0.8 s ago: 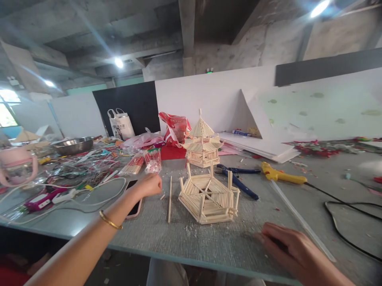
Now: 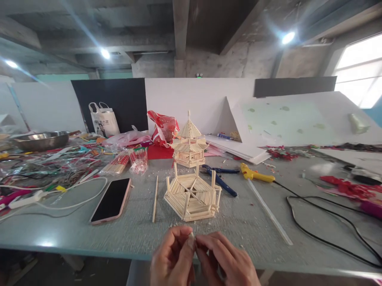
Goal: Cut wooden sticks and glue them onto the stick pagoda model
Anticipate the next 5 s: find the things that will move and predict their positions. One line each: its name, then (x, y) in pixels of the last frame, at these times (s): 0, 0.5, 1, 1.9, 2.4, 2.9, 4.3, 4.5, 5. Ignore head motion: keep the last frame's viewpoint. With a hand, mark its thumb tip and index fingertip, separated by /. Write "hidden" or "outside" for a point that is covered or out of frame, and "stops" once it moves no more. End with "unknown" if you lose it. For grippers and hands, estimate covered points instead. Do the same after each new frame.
short wooden stick piece: (192, 236) (199, 242) (191, 231) (180, 216) stops
right hand: (204, 254)/(195, 244) (209, 250)/(202, 252) (204, 226)/(199, 228) (196, 215)/(194, 222) (195, 216)/(193, 221) (194, 216)/(191, 218) (194, 217)/(189, 212) (195, 217)/(190, 213) (198, 220)/(192, 215)

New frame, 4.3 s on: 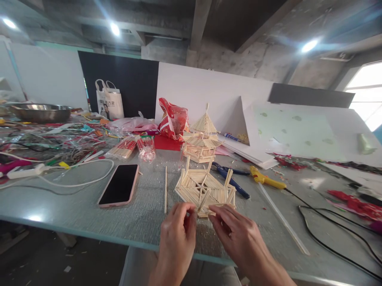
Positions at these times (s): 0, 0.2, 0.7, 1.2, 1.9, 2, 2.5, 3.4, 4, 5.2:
left hand: (192, 213)/(196, 211) (192, 214)/(196, 212) (193, 213)/(197, 211) (193, 213)/(196, 211) (193, 214)/(197, 212) (192, 214)/(197, 212) (193, 214)/(197, 212) (194, 213)/(196, 211) (177, 203)/(179, 196) (175, 194)/(176, 190)
right hand: (215, 216)/(207, 210) (216, 217)/(209, 211) (219, 220)/(211, 214) (215, 218)/(208, 215) (213, 218)/(207, 214) (215, 220)/(207, 214) (214, 220)/(207, 213) (224, 225)/(217, 220) (256, 225)/(247, 218) (250, 234)/(245, 231)

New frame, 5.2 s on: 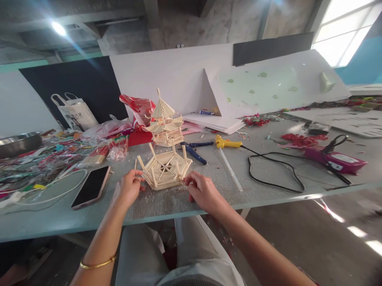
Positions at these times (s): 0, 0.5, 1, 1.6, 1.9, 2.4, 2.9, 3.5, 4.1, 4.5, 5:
left hand: (138, 179)/(142, 175) (142, 183)/(143, 180) (145, 183)/(148, 182) (146, 184)/(149, 182) (146, 183)/(149, 182) (146, 184)/(149, 181) (147, 183)/(150, 179) (148, 184)/(152, 176) stops
right hand: (192, 188)/(187, 188) (190, 187)/(185, 186) (158, 187)/(157, 185) (159, 184)/(157, 186) (159, 184)/(157, 186) (159, 185)/(156, 186) (160, 184)/(158, 188) (159, 184)/(158, 186) (160, 184)/(157, 186) (159, 185)/(157, 188) (156, 185)/(155, 183)

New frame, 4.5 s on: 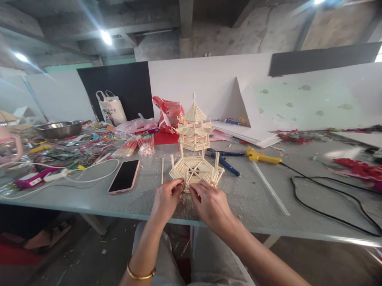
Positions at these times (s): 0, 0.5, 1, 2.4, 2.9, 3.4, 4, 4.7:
right hand: (194, 189)/(190, 192) (191, 190)/(188, 187) (191, 187)/(188, 189) (215, 200)/(206, 199) (193, 189)/(188, 189) (194, 189)/(189, 190) (207, 194)/(200, 189) (256, 167)/(254, 169)

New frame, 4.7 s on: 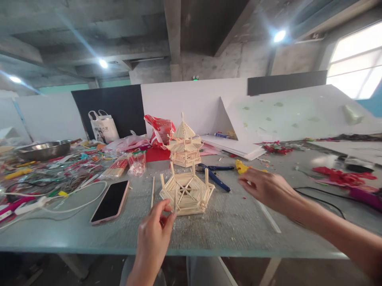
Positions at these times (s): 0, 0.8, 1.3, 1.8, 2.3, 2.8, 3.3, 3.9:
yellow hot glue gun: (245, 168) (246, 169) (248, 173) (252, 180) (221, 218) (214, 217) (209, 216) (208, 217)
short wooden stick piece: (173, 211) (181, 213) (178, 210) stops
left hand: (171, 214)/(169, 204) (180, 216)/(176, 215) (177, 213)/(175, 215) (177, 210)/(176, 214) (177, 211)/(175, 214) stops
right hand: (242, 182)/(240, 185) (245, 173)/(250, 174) unknown

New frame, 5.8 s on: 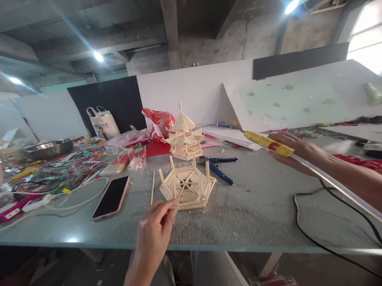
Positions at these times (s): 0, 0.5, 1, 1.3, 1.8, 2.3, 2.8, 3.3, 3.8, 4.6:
left hand: (173, 212)/(176, 204) (174, 210)/(179, 204) (176, 205)/(172, 198) (177, 204)/(173, 199) (178, 204)/(173, 200) (171, 206)/(166, 200) (161, 205)/(161, 206) (160, 206)/(161, 206) (156, 190)/(153, 184) (166, 185)/(165, 185)

